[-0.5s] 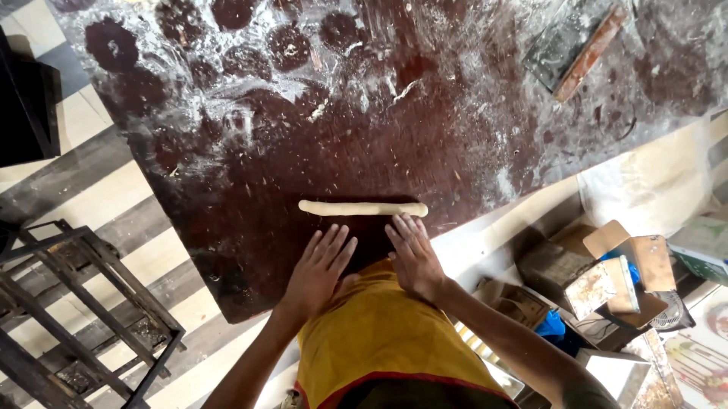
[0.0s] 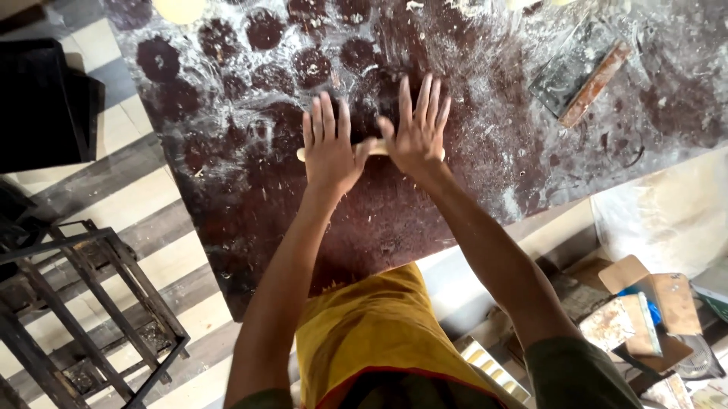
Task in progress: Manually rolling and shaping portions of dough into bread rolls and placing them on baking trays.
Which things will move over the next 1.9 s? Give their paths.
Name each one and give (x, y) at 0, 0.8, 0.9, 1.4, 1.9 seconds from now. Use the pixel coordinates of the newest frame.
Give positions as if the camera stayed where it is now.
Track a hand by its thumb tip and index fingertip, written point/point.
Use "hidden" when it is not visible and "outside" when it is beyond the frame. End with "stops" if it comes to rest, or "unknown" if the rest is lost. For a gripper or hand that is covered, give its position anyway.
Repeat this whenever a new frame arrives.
long dough rope: (373, 148) (366, 186) (370, 158) (380, 211) (376, 211)
left hand: (374, 139)/(340, 101) (369, 183)/(335, 147) (367, 146)/(332, 110) (359, 255)/(359, 232) (319, 229)/(309, 208)
right hand: (381, 115)/(411, 76) (371, 197)/(361, 153) (357, 143)/(374, 87) (360, 211)/(363, 180) (425, 222)/(440, 194)

